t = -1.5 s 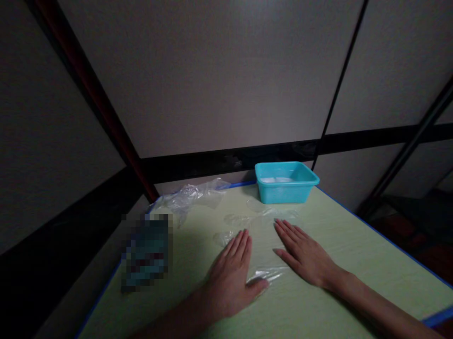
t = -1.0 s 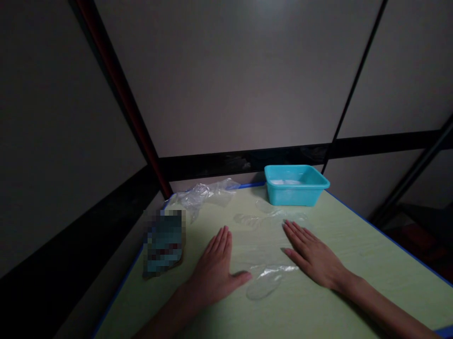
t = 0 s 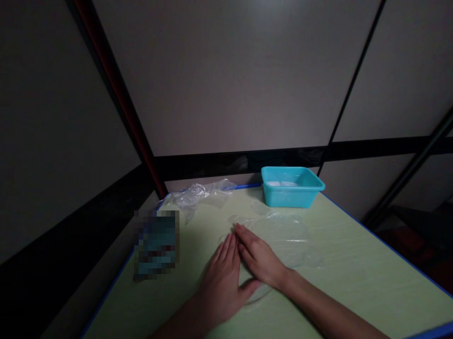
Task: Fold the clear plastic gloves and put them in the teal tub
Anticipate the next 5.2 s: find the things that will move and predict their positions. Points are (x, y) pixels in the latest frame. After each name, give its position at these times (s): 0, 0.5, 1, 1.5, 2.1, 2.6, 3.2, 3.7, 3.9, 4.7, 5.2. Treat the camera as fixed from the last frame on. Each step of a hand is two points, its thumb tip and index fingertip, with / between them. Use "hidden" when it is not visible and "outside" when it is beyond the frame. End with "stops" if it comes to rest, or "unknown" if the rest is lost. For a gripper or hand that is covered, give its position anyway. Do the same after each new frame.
left hand: (258, 282)/(243, 242) (256, 298)/(237, 243) (252, 299)/(237, 242) (250, 306)/(237, 242) (255, 258)/(243, 219) (254, 262)/(242, 223) (245, 232)/(239, 210) (260, 221)/(264, 207) stops
right hand: (241, 247)/(233, 228) (237, 265)/(236, 236) (276, 261)/(270, 231) (285, 261)/(279, 231) (276, 217)/(272, 202) (253, 242)/(250, 222) (288, 228)/(285, 212) (255, 219)/(257, 205) (260, 228)/(262, 209) unknown

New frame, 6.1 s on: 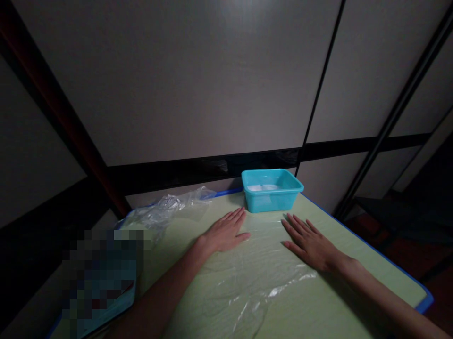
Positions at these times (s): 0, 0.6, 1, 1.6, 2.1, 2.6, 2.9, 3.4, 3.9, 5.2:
clear plastic glove: (258, 264) (258, 264) (258, 264) (258, 264) (258, 264) (258, 264) (254, 269) (258, 269) (258, 274) (262, 262)
left hand: (249, 234)/(245, 213) (243, 229)/(238, 210) (242, 270)/(228, 237) (242, 320)/(225, 264) (244, 325)/(224, 263) (232, 273)/(219, 230) (232, 219)/(228, 215) (238, 217)/(238, 219) (231, 253)/(234, 252) (264, 251)/(256, 222)
right hand: (284, 244)/(281, 221) (282, 244)/(281, 220) (292, 227)/(290, 209) (228, 285)/(227, 250) (281, 272)/(276, 237) (282, 223)/(279, 220) (280, 221)/(278, 219) (285, 211)/(278, 212) (280, 220)/(270, 219) (283, 236)/(278, 215)

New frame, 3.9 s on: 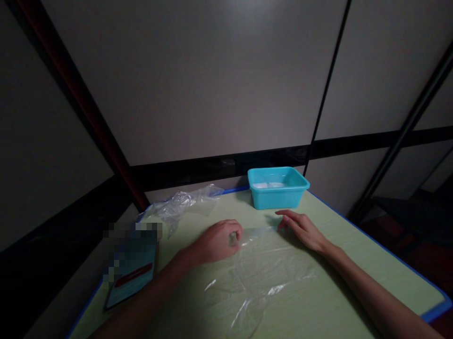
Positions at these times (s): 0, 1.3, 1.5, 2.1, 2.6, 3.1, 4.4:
clear plastic glove: (258, 264) (265, 256) (266, 246) stops
left hand: (236, 246)/(238, 245) (268, 246)/(261, 219) (266, 252)/(261, 220) (262, 249)/(260, 222) (264, 252)/(262, 224) (264, 251)/(263, 224) (261, 247)/(259, 216)
right hand: (284, 217)/(274, 216) (287, 233)/(283, 213) (280, 245)/(272, 221) (279, 248)/(268, 225) (292, 225)/(286, 213) (298, 221)/(292, 211) (276, 232)/(269, 220)

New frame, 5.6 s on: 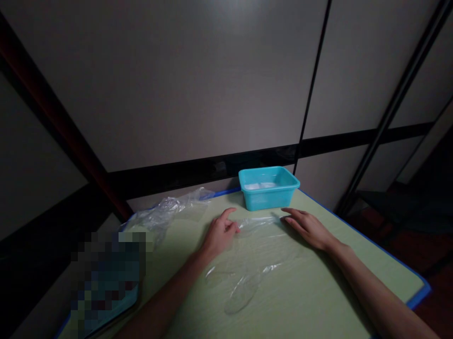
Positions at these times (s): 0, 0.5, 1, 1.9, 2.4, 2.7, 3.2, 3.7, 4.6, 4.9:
left hand: (236, 223)/(238, 211) (231, 322)/(236, 309) (231, 289)/(233, 300) (224, 243)/(227, 247) (225, 243)/(228, 248) (225, 243)/(228, 247) (242, 257)/(249, 250) (264, 293)/(265, 255) (251, 276)/(250, 245) (252, 276)/(250, 246)

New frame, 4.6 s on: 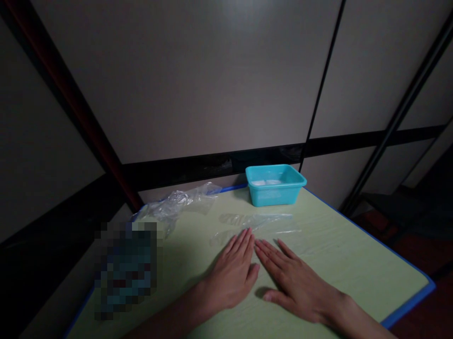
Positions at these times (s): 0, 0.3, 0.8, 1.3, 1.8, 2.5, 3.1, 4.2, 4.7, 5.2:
clear plastic glove: (259, 234) (259, 234) (267, 240) (261, 259) (254, 277) (255, 275) (255, 275) (257, 276) (255, 272) (254, 272)
left hand: (256, 267)/(255, 238) (258, 267)/(256, 239) (256, 262)/(253, 230) (237, 234)/(236, 213) (228, 229)/(242, 234) (224, 232)/(240, 231) (225, 233)/(243, 237) (225, 230)/(243, 241) stops
right hand: (266, 302)/(254, 250) (279, 304)/(266, 253) (306, 294)/(291, 257) (276, 338)/(252, 307) (259, 214)/(262, 236) (258, 221)/(262, 246) (254, 232)/(261, 251) (309, 308)/(319, 326) (303, 295)/(284, 283) (274, 257)/(257, 252)

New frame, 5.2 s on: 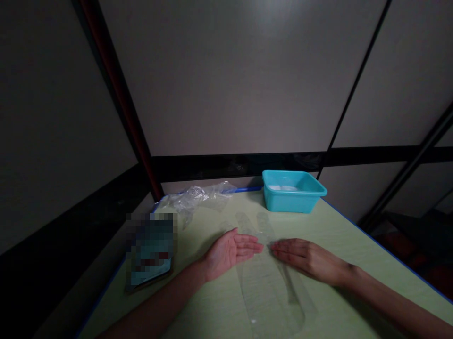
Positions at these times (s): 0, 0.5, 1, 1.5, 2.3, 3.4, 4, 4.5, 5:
clear plastic glove: (268, 275) (267, 277) (266, 271) (266, 262) (269, 255) (269, 260) (265, 260) (263, 260) (267, 276)
left hand: (240, 228)/(259, 242) (235, 240)/(242, 240) (232, 262)/(243, 253) (235, 287)/(248, 259) (262, 302)/(267, 287) (251, 292)/(258, 293) (230, 271)/(247, 257) (248, 295)/(254, 262) (250, 275)/(253, 277)
right hand: (288, 263)/(271, 255) (289, 266)/(272, 258) (289, 264)/(275, 259) (278, 242)/(281, 253) (276, 235)/(290, 247) (294, 262)/(279, 249) (295, 284)/(291, 287) (291, 265)/(292, 278) (316, 308)/(303, 305)

